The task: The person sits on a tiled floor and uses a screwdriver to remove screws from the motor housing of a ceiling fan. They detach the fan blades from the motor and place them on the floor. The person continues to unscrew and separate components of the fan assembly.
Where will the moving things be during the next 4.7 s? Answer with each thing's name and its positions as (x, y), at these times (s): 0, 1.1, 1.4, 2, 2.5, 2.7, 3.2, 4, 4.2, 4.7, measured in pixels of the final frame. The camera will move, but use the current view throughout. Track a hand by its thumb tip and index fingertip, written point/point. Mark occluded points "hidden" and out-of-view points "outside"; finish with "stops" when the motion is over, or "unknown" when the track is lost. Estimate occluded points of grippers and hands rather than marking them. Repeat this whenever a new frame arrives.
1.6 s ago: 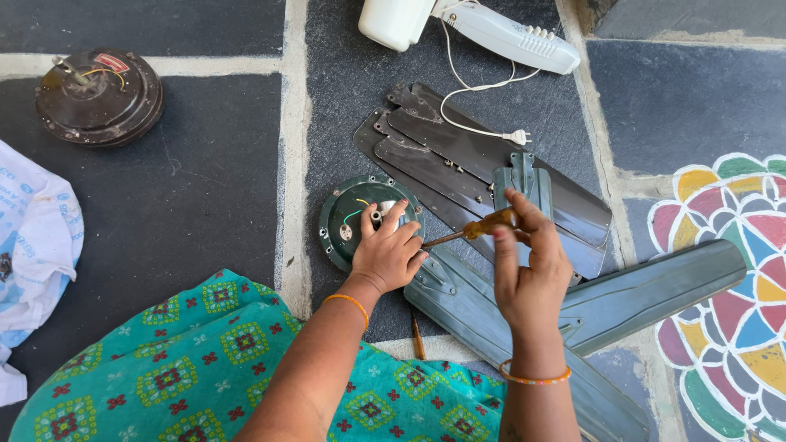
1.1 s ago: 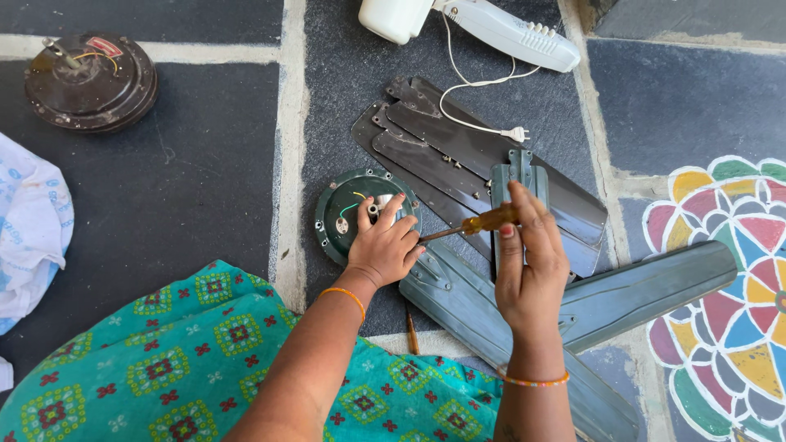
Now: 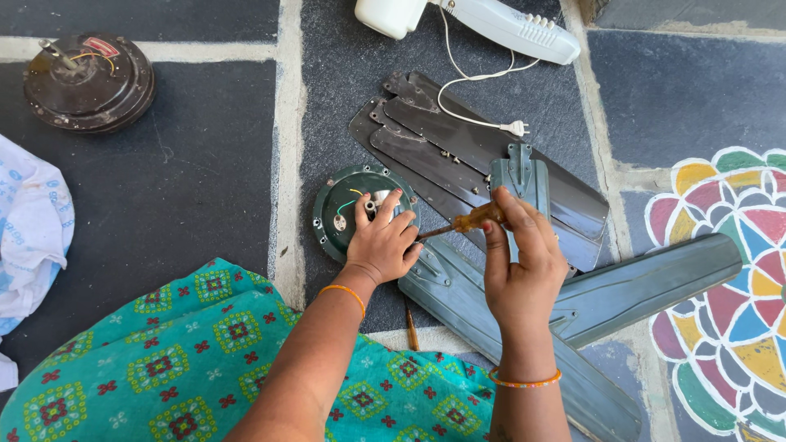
large screwdriver with amber handle: (464, 222) (456, 230) (463, 230) (460, 232) (459, 231) (460, 232) (461, 230) (468, 237) (465, 233) (529, 240)
left hand: (419, 245)/(407, 234) (418, 245)/(406, 236) (418, 245)/(407, 235) (421, 249)/(422, 211) (424, 255)/(423, 208) (425, 255)/(424, 209) (426, 256)/(425, 209) (423, 255)/(426, 208) (424, 254)/(426, 208) (408, 255)/(418, 208)
right hand: (488, 218)/(503, 190) (470, 229)/(498, 212) (480, 222)/(514, 217) (468, 237)/(486, 202) (463, 231)/(489, 209) (458, 231)/(491, 209) (466, 226)/(497, 205) (481, 215)/(510, 224) (475, 217)/(505, 219) (564, 229)/(596, 227)

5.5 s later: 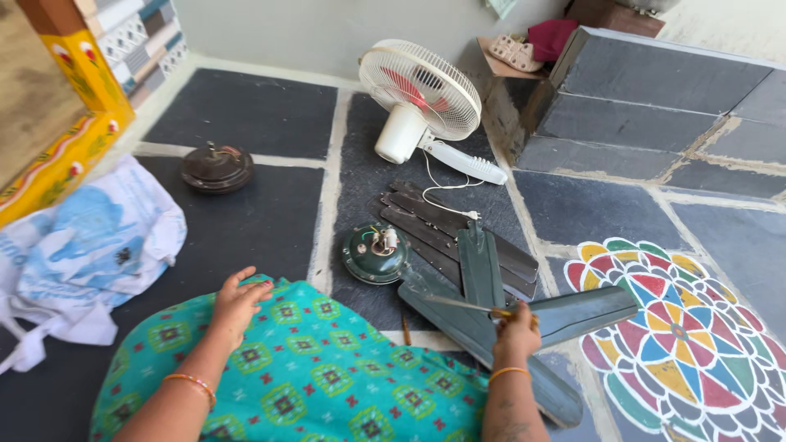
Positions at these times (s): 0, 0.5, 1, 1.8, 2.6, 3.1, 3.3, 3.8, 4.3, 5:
large screwdriver with amber handle: (489, 311) (512, 349) (516, 333) (442, 274) (441, 234) (447, 277) (507, 296) (580, 406) (584, 398) (571, 374)
left hand: (267, 286)/(254, 271) (216, 313)/(220, 289) (340, 240)/(346, 196) (378, 250)/(378, 225) (366, 248)/(359, 217) (363, 265)/(362, 230) (356, 270)/(354, 235) (338, 271)/(351, 238) (332, 272)/(347, 244) (333, 271)/(348, 245)
right hand: (524, 298)/(521, 309) (556, 353)/(540, 361) (549, 325)/(549, 330) (438, 263)/(445, 268) (448, 240)/(456, 238) (446, 287)/(453, 275) (513, 309)/(520, 296) (567, 402)/(561, 404) (570, 397)/(567, 396) (570, 366)/(554, 383)

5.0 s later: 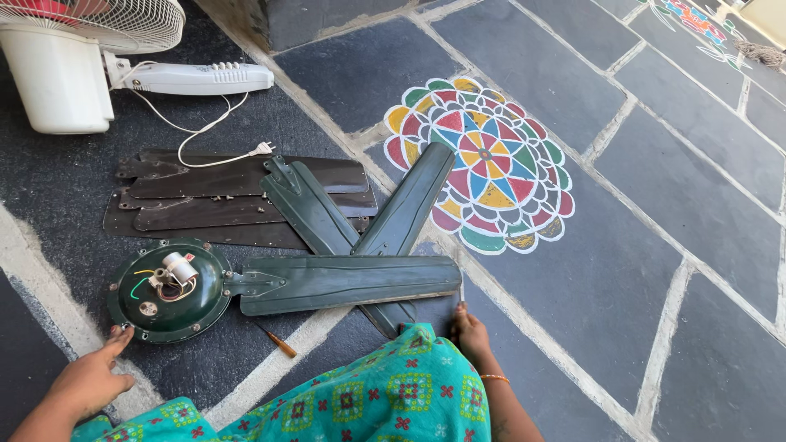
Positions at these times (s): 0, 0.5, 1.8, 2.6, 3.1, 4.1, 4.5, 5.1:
large screwdriver with amber handle: (462, 303) (470, 303) (450, 315) (254, 231) (197, 245) (188, 241) (199, 238) (182, 237)
left hand: (132, 382)/(130, 324) (130, 385)/(132, 326) (121, 376)/(135, 323) (142, 346)/(120, 293) (147, 351)/(129, 298) stops
right hand: (458, 297)/(451, 319) (467, 296)/(454, 307) (444, 306)/(438, 317) (251, 237)/(276, 226) (201, 245)/(217, 232) (200, 239)/(195, 226) (201, 237)/(219, 220) (187, 226)/(204, 222)

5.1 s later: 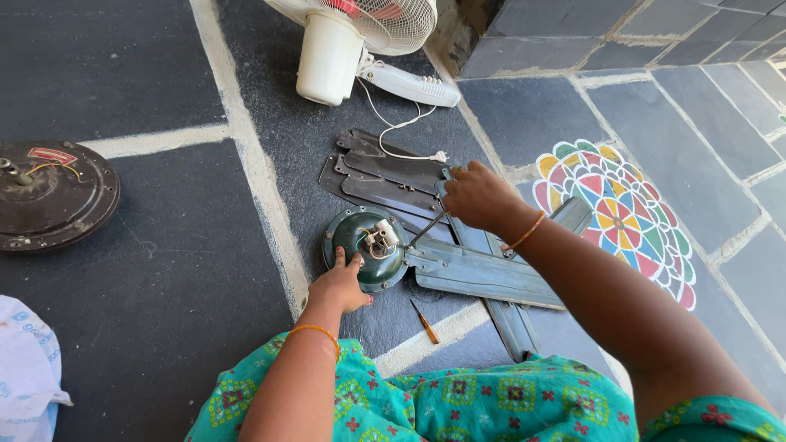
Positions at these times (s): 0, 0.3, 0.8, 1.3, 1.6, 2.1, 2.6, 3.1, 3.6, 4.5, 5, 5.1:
large screwdriver with amber handle: (442, 215) (449, 226) (439, 216) (438, 214) (447, 217) (442, 228) (422, 229) (434, 228) (450, 222) (451, 213) (441, 214) (443, 216)
right hand: (452, 207)/(465, 208) (462, 231)/(474, 218) (452, 202)/(456, 201) (449, 198)/(461, 201) (456, 213)/(475, 212) (453, 215)/(461, 218) (430, 210)/(438, 214) (447, 217)/(456, 219) (464, 225)/(469, 219) (464, 203)/(466, 203) (452, 203)/(465, 203) (453, 204)/(466, 205)

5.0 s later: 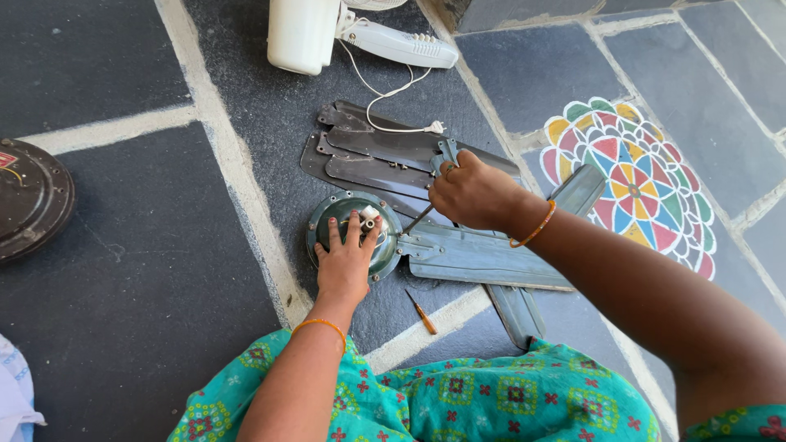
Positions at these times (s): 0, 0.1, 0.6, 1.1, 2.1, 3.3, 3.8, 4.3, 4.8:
left hand: (364, 286)/(380, 218) (365, 286)/(381, 218) (363, 285)/(381, 219) (361, 279)/(380, 219) (362, 278)/(382, 218) (361, 279)/(382, 220) (360, 276)/(382, 221) (359, 270)/(381, 224) (364, 281)/(382, 222)
right hand: (442, 194)/(456, 195) (443, 195)/(458, 196) (443, 200)/(460, 195) (457, 197)/(467, 200) (461, 200)/(474, 199) (452, 180)/(466, 186) (459, 191)/(463, 193) (433, 202)/(440, 197) (441, 217)/(445, 197)

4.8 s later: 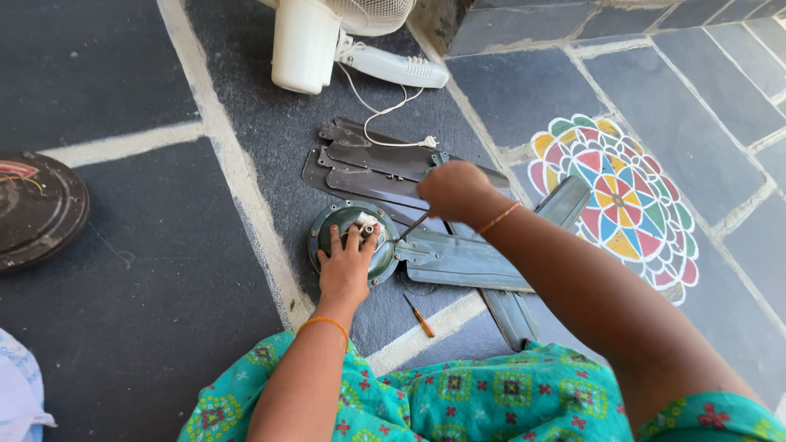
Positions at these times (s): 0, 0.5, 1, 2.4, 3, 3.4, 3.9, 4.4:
right hand: (435, 217)/(438, 198) (435, 199)/(445, 200) (437, 197)/(434, 193) (440, 198)/(450, 197) (443, 206)/(442, 201) (450, 209)/(459, 198) (436, 216)/(453, 203) (444, 209)/(445, 196)

